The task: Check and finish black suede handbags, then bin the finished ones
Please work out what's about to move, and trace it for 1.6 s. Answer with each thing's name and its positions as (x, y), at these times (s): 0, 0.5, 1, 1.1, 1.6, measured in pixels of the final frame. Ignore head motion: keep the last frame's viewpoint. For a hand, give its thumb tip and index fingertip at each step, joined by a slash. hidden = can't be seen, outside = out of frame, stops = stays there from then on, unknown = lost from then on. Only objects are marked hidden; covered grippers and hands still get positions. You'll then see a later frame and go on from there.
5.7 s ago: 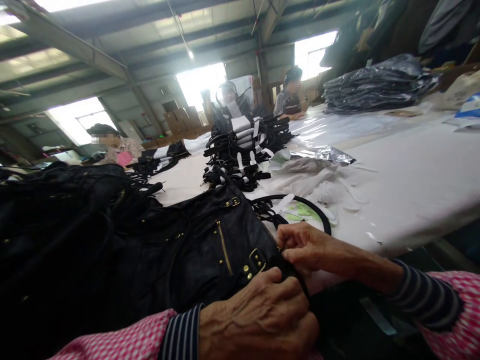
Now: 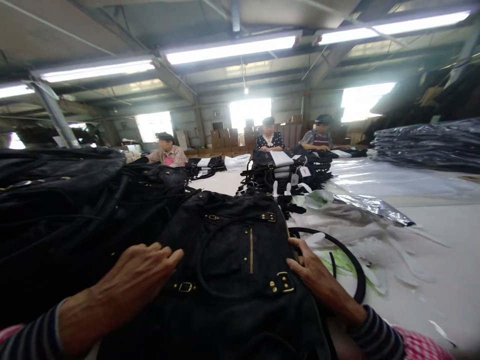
black suede handbag with gold buckles: (225, 270) (252, 256) (257, 244) (255, 241) (254, 237)
left hand: (162, 271)/(184, 258) (272, 192)/(264, 198) (269, 189)/(266, 192) (268, 187)/(264, 190) (261, 170)/(261, 178)
right hand: (288, 257)/(286, 241) (283, 253)/(273, 232) (278, 217)/(276, 208) (280, 195)/(281, 191) (266, 180)/(265, 176)

